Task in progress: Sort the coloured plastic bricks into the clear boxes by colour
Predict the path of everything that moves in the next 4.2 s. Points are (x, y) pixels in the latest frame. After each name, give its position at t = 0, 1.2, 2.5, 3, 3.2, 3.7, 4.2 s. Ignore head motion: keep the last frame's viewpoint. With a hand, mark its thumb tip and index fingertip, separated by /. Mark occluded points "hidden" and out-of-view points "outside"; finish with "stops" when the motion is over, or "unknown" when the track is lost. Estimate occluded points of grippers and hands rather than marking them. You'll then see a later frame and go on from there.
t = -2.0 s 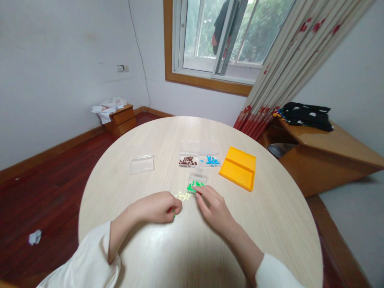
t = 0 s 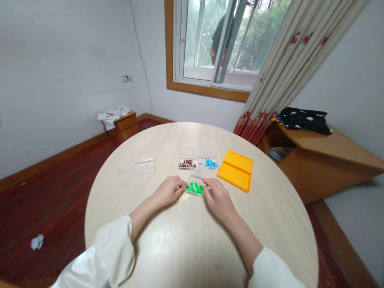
small clear box of green bricks: (195, 187) (168, 165) stops
clear box for pale yellow bricks: (144, 166) (141, 165) (186, 186) stops
left hand: (184, 187)/(189, 188) (155, 168)/(157, 166) (191, 195)/(191, 196) (176, 202)/(173, 203) (176, 207)/(174, 206) (178, 203)/(175, 206) (179, 201)/(181, 207)
right hand: (206, 187)/(199, 180) (194, 198)/(187, 195) (197, 213)/(191, 214) (195, 213)/(191, 218) (195, 213)/(192, 220) (194, 198)/(192, 202) (203, 186)/(196, 183)

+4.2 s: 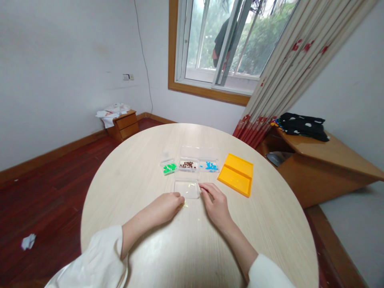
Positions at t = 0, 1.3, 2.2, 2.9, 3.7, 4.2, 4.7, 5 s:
small pale yellow bricks: (184, 203) (185, 203) (183, 200) (187, 188) stops
left hand: (179, 204)/(181, 210) (178, 194)/(179, 196) (177, 200)/(177, 206) (180, 186)/(184, 181) (174, 202)/(174, 205) (175, 200)/(175, 205) (178, 191)/(178, 174) (179, 194)/(175, 198)
right hand: (203, 189)/(196, 186) (199, 190)/(194, 189) (187, 210)/(184, 214) (197, 188)/(191, 184) (193, 205)/(190, 207) (193, 195)/(190, 193) (186, 205)/(182, 202) (187, 203)/(185, 206)

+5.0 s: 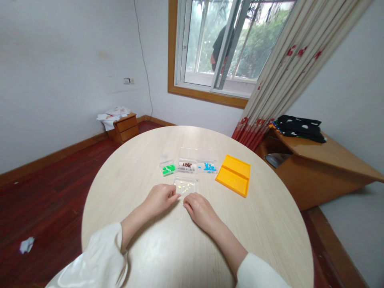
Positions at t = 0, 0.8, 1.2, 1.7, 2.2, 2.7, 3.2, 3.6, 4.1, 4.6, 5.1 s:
left hand: (178, 194)/(174, 199) (177, 202)/(178, 205) (179, 198)/(181, 200) (180, 190)/(181, 173) (181, 201)/(181, 199) (179, 199)/(180, 201) (178, 189)/(179, 174) (176, 186)/(173, 196) (180, 209)/(185, 207) (178, 205)/(174, 210) (178, 229)/(185, 230)
right hand: (185, 203)/(184, 206) (192, 191)/(188, 186) (191, 204)/(187, 204) (188, 206)/(185, 206) (192, 193)/(189, 194) (190, 196)/(186, 196) (185, 207)/(182, 204) (188, 197)/(186, 198) (193, 194)/(189, 190) (184, 212)/(181, 218) (196, 187)/(194, 176)

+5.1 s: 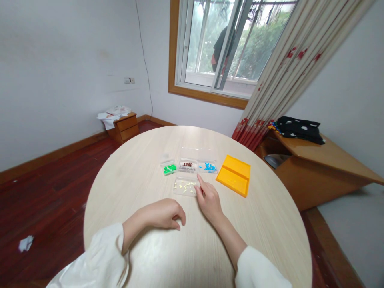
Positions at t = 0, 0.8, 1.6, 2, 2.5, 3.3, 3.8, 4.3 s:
small clear box of green bricks: (169, 168) (169, 168) (169, 168) (169, 168) (169, 168) (169, 168) (170, 185) (174, 195)
clear box for pale yellow bricks: (185, 187) (185, 187) (185, 186) (185, 188) (179, 192) (142, 169) stops
small pale yellow bricks: (185, 187) (185, 187) (185, 188) (185, 188) (179, 192) (155, 177) (142, 169) (142, 169)
left hand: (178, 227)/(186, 229) (179, 184)/(182, 185) (183, 195)/(178, 162) (180, 196)/(184, 185) (172, 200)/(176, 189) (166, 166)/(157, 146) (163, 182)/(173, 179) (175, 206)/(176, 179)
right hand: (197, 186)/(195, 175) (200, 185)/(198, 173) (187, 194)/(201, 167) (191, 195)/(188, 186) (189, 197)/(188, 181) (192, 194)/(192, 176) stops

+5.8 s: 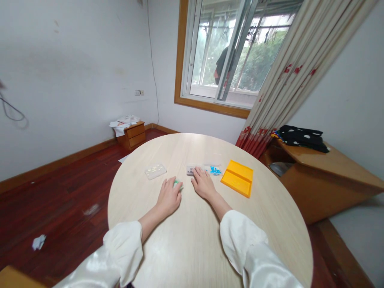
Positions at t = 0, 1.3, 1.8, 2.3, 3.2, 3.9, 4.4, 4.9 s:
small clear box of green bricks: (178, 185) hidden hidden (173, 190) (200, 188) (193, 187) stops
clear box of brown bricks: (194, 171) (190, 185) (178, 181) (186, 180) (204, 191) (198, 193) (198, 191) (197, 189)
clear box of blue bricks: (214, 170) (211, 169) (197, 191) (196, 195) (204, 199) (197, 197) stops
yellow hinged plastic case: (238, 178) (238, 178) (238, 178) (238, 178) (238, 178) (236, 182) (237, 181) (231, 184)
left hand: (177, 192)/(182, 185) (181, 191)/(185, 182) (176, 188)/(174, 179) (182, 187)/(181, 178) (209, 194)/(210, 179) (194, 204)/(188, 171) (191, 200)/(189, 173) (190, 199)/(187, 172)
right hand: (192, 179)/(192, 169) (203, 177)/(207, 168) (194, 204)/(192, 189) (202, 200)/(208, 184) (215, 198)/(220, 180) (251, 180)/(262, 178) (249, 185)/(247, 179) (236, 182)/(236, 170)

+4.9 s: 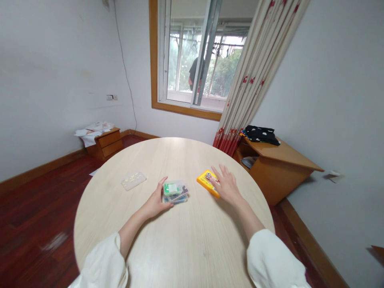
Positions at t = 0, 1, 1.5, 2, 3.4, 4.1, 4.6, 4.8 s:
small clear box of green bricks: (173, 189) (169, 189) (170, 190) (168, 186) (172, 182) (215, 166) stops
clear box for pale yellow bricks: (134, 181) (134, 181) (134, 181) (141, 181) (171, 198) (214, 179) stops
clear box of brown bricks: (178, 193) (172, 195) (172, 195) (170, 192) (174, 189) (216, 172) stops
clear box of blue bricks: (178, 198) (172, 200) (172, 200) (169, 196) (173, 194) (216, 176) stops
left hand: (172, 204)/(167, 177) (166, 204)/(166, 176) (162, 201)/(165, 176) (140, 188)/(134, 176) (167, 204)/(166, 178) (165, 202)/(164, 178) (164, 199)/(164, 180) (162, 192)/(159, 193)
right hand: (213, 180)/(212, 169) (172, 205)/(178, 179) (170, 205)/(178, 185) (167, 199)/(175, 180) (172, 200)/(182, 179) (210, 179)/(224, 167) (211, 180)/(229, 169) (219, 181)/(231, 173)

